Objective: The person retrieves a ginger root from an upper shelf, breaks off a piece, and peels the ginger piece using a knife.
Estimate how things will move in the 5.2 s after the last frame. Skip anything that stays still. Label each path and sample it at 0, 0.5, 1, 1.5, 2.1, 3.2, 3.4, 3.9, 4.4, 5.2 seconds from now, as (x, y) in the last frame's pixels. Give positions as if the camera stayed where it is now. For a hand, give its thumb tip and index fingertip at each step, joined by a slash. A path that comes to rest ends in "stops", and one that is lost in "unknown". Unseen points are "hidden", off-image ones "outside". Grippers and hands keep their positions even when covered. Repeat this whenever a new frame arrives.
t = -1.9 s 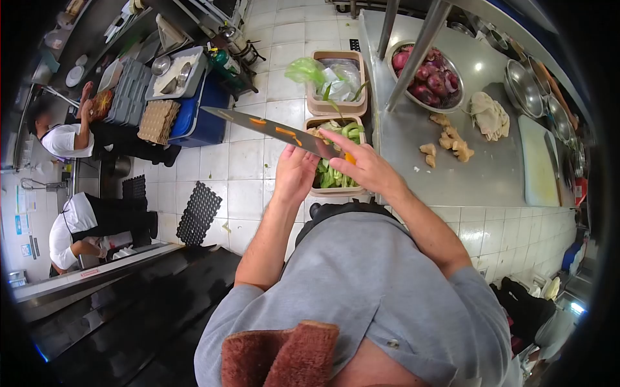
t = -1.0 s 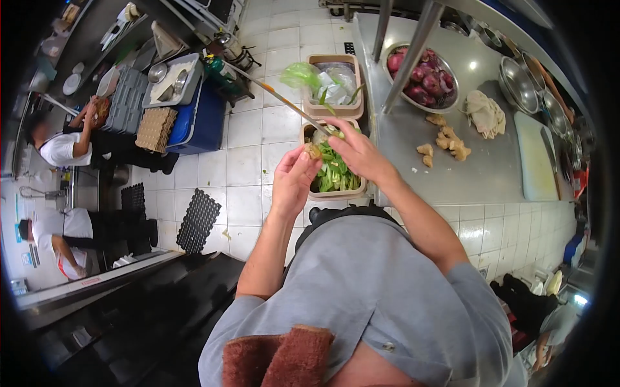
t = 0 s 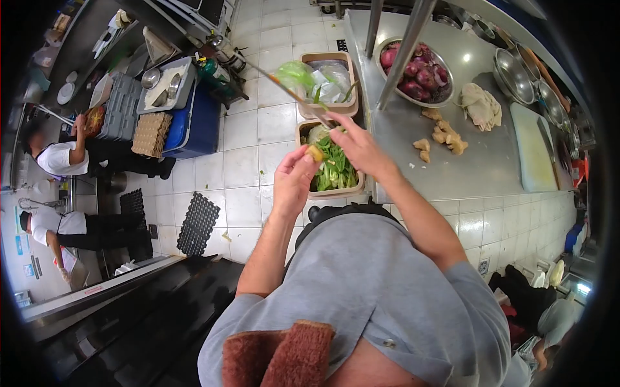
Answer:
large knife with orange handle: (308, 106) (290, 145) (283, 148) (285, 132) (323, 111) (292, 125) (289, 144) (290, 133) (287, 140) (289, 150)
small ginger piece: (315, 153) (303, 136) (298, 138) (302, 139) (306, 140) (299, 137) (297, 133) hidden hidden hidden
left hand: (309, 158)/(311, 149) (300, 149)/(293, 131) (298, 152)/(291, 139) (308, 150)/(302, 143) (301, 147)/(300, 133) (292, 142)/(294, 129) (295, 142)/(297, 128) (306, 150)/(308, 137) (300, 146)/(298, 135) (309, 162)/(310, 154)
right hand: (330, 139)/(328, 119) (323, 170)/(321, 131) (319, 171)/(311, 136) (314, 154)/(313, 137) (342, 131)/(338, 144) (328, 151)/(326, 119) (323, 167)/(319, 132) (323, 162)/(317, 130) (323, 162)/(315, 131) (324, 168)/(317, 147)

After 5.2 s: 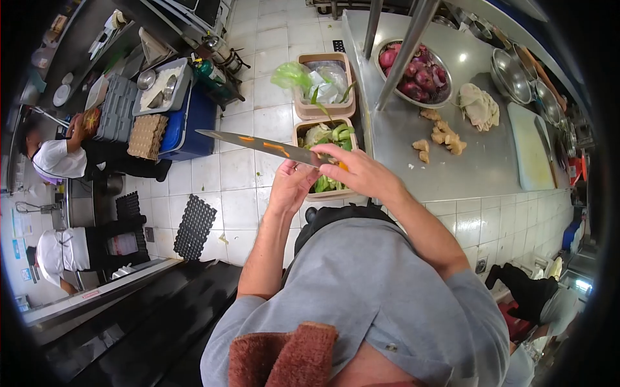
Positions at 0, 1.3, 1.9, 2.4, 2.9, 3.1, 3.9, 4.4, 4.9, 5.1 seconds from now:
large knife with orange handle: (289, 152) (256, 157) (262, 159) (281, 132) (258, 162) (257, 163) (249, 167) (255, 148) (264, 146) (259, 150)
small ginger piece: hidden hidden hidden (287, 162) (278, 152) (277, 151) hidden hidden hidden (278, 143)
left hand: (309, 164)/(310, 156) (272, 161)/(276, 151) (280, 161)/(283, 152) (283, 165)/(287, 155) (272, 162)/(272, 145) (273, 164)/(270, 147) (269, 170)/(267, 156) (277, 164)/(276, 156) (273, 156)/(274, 144) (274, 156)/(274, 143)
right hand: (325, 170)/(317, 148) (286, 183)/(286, 152) (293, 180)/(292, 150) (304, 161)/(302, 140) (290, 188)/(289, 151) (289, 190)/(288, 153) (282, 191)/(282, 158) (282, 173)/(292, 156) (295, 170)/(301, 141) (293, 176)/(292, 144)

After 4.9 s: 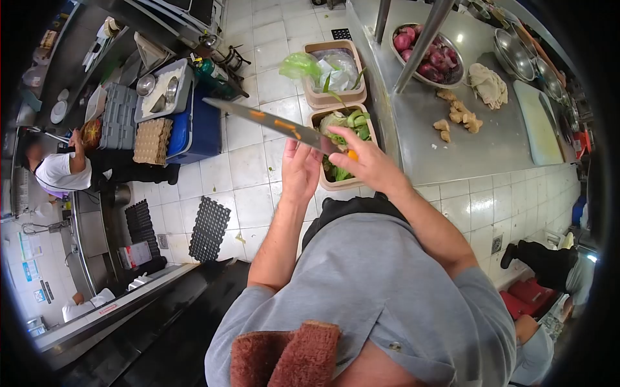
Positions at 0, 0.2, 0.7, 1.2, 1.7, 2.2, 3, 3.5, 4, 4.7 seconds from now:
large knife with orange handle: (297, 132) (293, 136) (295, 115) (290, 140) (292, 141) (297, 149) (297, 148) (301, 135) (298, 150) (316, 111)
small ginger piece: hidden (309, 129) (318, 140) (306, 129) (308, 132) (310, 135) (314, 135) (315, 137) (316, 138) (327, 146)
left hand: (306, 142)/(304, 130) (306, 142)/(304, 129) (320, 147)/(317, 134) (302, 140)/(303, 128) (306, 146)/(305, 139) (302, 145)/(306, 128) (304, 143)/(307, 130) (316, 153)/(321, 145) (309, 146)/(313, 132) (322, 150)/(324, 138)
right hand: (334, 154)/(335, 124) (332, 160)/(326, 128) (329, 143)/(327, 126) (328, 167)/(325, 127) (328, 168)/(327, 132) (335, 173)/(330, 134) (332, 172)/(327, 134) (336, 160)/(331, 133) (334, 171)/(330, 134) (344, 145)/(342, 128)

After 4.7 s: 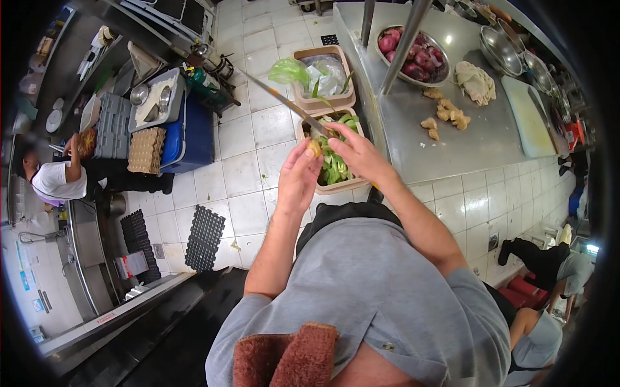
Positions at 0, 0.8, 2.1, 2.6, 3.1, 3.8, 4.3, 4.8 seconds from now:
large knife with orange handle: (302, 114) (290, 150) (302, 148) (297, 148) (321, 129) (327, 132) (341, 121) (299, 127)
small ginger piece: (315, 148) (303, 141) hidden hidden (383, 146) (403, 127) (413, 118) (413, 118)
small ginger piece: (428, 124) (428, 124) (428, 124) (428, 124) (428, 124) (441, 126) hidden hidden
left hand: (309, 152)/(311, 140) (307, 154)/(303, 139) (322, 162)/(316, 148) (326, 165)/(318, 148) (385, 155)/(386, 136) (434, 129)/(443, 122) (311, 134)/(310, 126) (319, 141)/(315, 131)
right hand: (330, 145)/(328, 130) (325, 169)/(317, 138) (341, 171)/(333, 138) (333, 170)/(327, 136) (351, 152)/(343, 131) (336, 146)/(330, 138) (346, 125)/(340, 130) (336, 147)/(333, 123)

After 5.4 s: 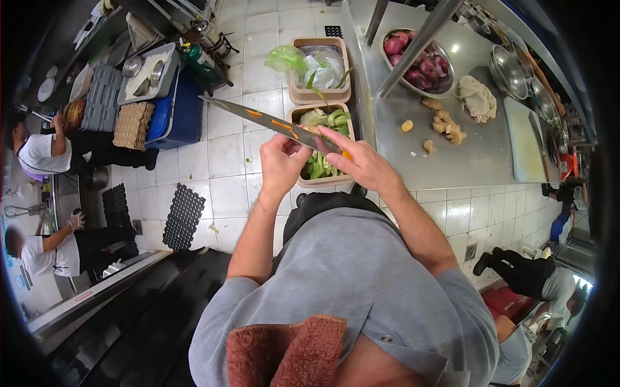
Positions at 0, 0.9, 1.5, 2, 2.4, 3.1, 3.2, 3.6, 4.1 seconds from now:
large knife with orange handle: (293, 132) (301, 140) (309, 112) (278, 134) (285, 134) (287, 111) (283, 124) (282, 130) (286, 105)
small ginger piece: (312, 130) (331, 139) (309, 140) (297, 130) (302, 128) (295, 132) (296, 130) (303, 122) hidden
left hand: (310, 143)/(306, 130) (326, 157)/(322, 149) (308, 150)/(305, 132) (297, 142)/(294, 122) (301, 142)/(295, 124) (296, 135)/(294, 117) (296, 135)/(293, 119) (300, 138)/(294, 122) (316, 147)/(310, 133)
right hand: (331, 158)/(324, 128) (339, 166)/(337, 136) (326, 127)/(321, 119) (317, 159)/(311, 127) (321, 163)/(315, 125) (323, 145)/(319, 116) (321, 153)/(316, 119) (320, 159)/(315, 120) (323, 137)/(321, 115)

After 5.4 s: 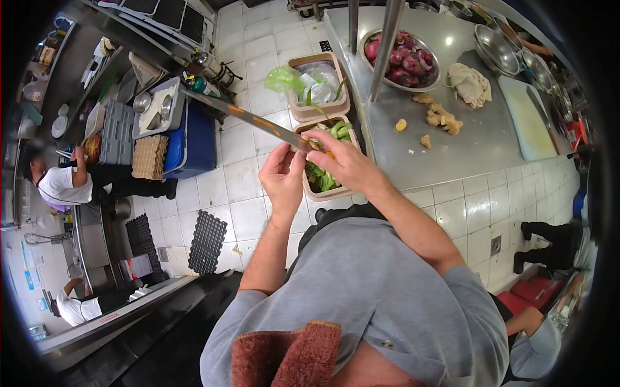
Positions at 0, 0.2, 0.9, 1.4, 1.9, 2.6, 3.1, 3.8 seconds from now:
large knife with orange handle: (275, 131) (298, 108) (278, 143) (279, 140) (273, 132) (271, 139) (270, 145) (271, 131)
small ginger piece: hidden (306, 147) (293, 134) hidden hidden (290, 132) (287, 136) (285, 125)
left hand: (302, 154)/(294, 138) (309, 154)/(301, 138) (289, 148)/(286, 134) (296, 149)/(294, 136) (300, 151)/(297, 140) (284, 142)/(283, 131) (287, 150)/(282, 141) (280, 140)/(278, 129)
right hand: (311, 155)/(305, 130) (320, 135)/(313, 122) (313, 164)/(306, 135) (313, 161)/(307, 130) (306, 151)/(303, 133) (308, 158)/(302, 128) (307, 166)/(300, 131) (307, 152)/(302, 123)

